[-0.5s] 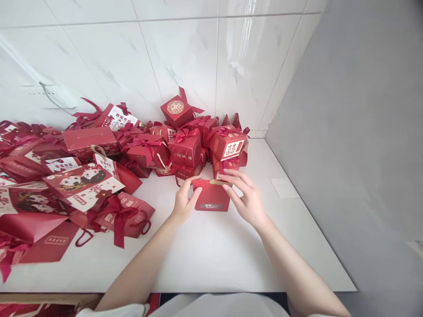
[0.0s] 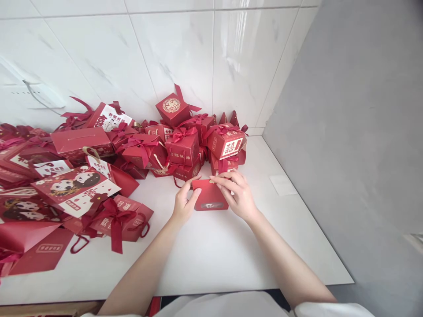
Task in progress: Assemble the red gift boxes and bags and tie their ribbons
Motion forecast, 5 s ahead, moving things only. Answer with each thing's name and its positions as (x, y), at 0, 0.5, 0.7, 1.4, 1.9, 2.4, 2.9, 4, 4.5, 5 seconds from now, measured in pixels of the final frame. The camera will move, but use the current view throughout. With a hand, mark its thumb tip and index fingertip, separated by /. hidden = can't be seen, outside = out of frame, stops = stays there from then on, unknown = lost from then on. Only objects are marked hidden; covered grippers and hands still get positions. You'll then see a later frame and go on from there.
red windowed gift bag with gold handle: (210, 195) (212, 195) (215, 194) (207, 187) (208, 187) (215, 200) (220, 200) (211, 192) (209, 185) (209, 183)
left hand: (199, 189)/(199, 178) (204, 193)/(202, 181) (202, 192)/(202, 179) (189, 185)/(197, 181) (190, 185)/(197, 181) (194, 195)/(200, 182) (203, 201)/(206, 184) (194, 190)/(192, 174) (200, 194)/(194, 173) (193, 186)/(189, 171)
right hand: (222, 184)/(212, 178) (224, 188)/(214, 178) (228, 186)/(228, 171) (219, 189)/(214, 176) (220, 188)/(215, 177) (233, 188)/(234, 170) (238, 188)/(239, 173) (229, 187)/(231, 172) (219, 193)/(226, 169) (221, 190)/(223, 171)

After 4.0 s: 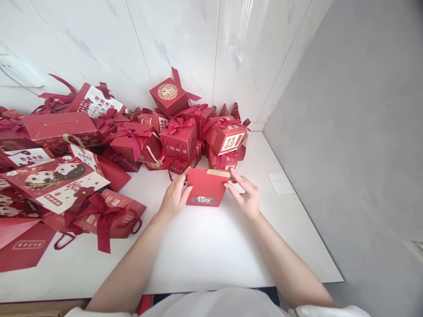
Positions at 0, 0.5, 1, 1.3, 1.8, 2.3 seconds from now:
red windowed gift bag with gold handle: (207, 188) (204, 180) (204, 179) (204, 178) (208, 182) (196, 187)
left hand: (189, 187)/(188, 169) (195, 190)/(190, 168) (189, 183)/(185, 166) (189, 183)/(187, 167) (200, 194)/(187, 170) unknown
right hand: (227, 185)/(230, 169) (216, 190)/(224, 165) (218, 187)/(221, 167) (219, 190)/(222, 168) (215, 197)/(226, 175) (209, 205)/(205, 185)

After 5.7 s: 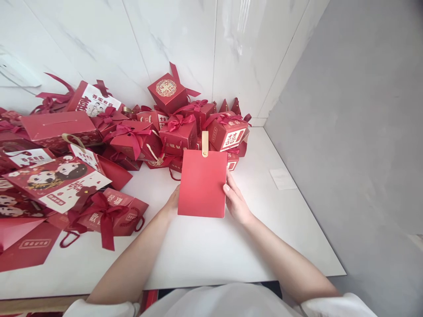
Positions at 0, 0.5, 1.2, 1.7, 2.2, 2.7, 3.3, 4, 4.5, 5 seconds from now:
red windowed gift bag with gold handle: (203, 183) (210, 191) (207, 181) (204, 179) (197, 155) (208, 163) (209, 164) (212, 179) (199, 186) (195, 174)
right hand: (223, 183)/(222, 164) (228, 180)/(219, 167) (222, 180)/(215, 167) (217, 186)/(215, 171) (222, 185)/(225, 177) (226, 183)/(220, 167) (223, 190)/(232, 163) (240, 189)/(235, 177) (229, 188)/(221, 173) (212, 195)/(210, 195)

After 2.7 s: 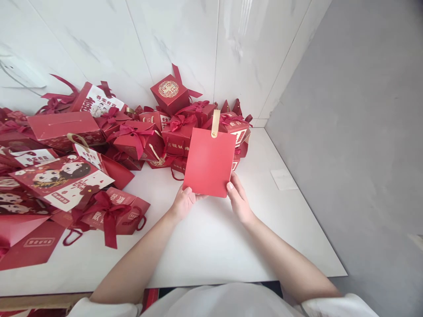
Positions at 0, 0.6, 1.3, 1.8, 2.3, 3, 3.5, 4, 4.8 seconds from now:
red windowed gift bag with gold handle: (210, 163) (211, 164) (213, 179) (201, 185) (197, 174) (201, 178) (224, 192) (208, 167) (207, 188)
left hand: (190, 186)/(199, 176) (185, 176)/(197, 168) (180, 173)/(190, 172) (175, 188)/(183, 182) (184, 191)/(178, 175) (168, 177)/(168, 158) (200, 203)/(204, 198) (199, 187)/(194, 175) (198, 199)/(194, 177)
right hand: (228, 182)/(222, 167) (224, 190)/(234, 163) (242, 189)/(237, 177) (231, 187)/(222, 173) (214, 195)/(212, 195) (221, 188)/(223, 195) unknown

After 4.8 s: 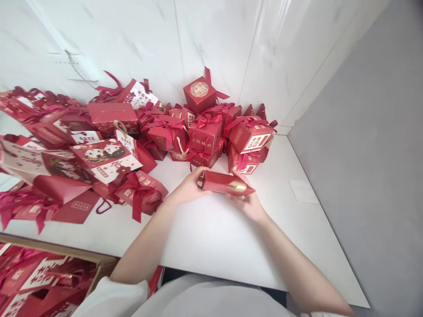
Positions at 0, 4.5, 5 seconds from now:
red gift box with ribbon bow and cord handle: (142, 192) (137, 193) (231, 197)
left hand: (214, 192)/(212, 170) (153, 193)/(125, 186) (227, 209)/(219, 172)
right hand: (229, 193)/(231, 173) (217, 211)/(211, 209) (227, 210)/(231, 177)

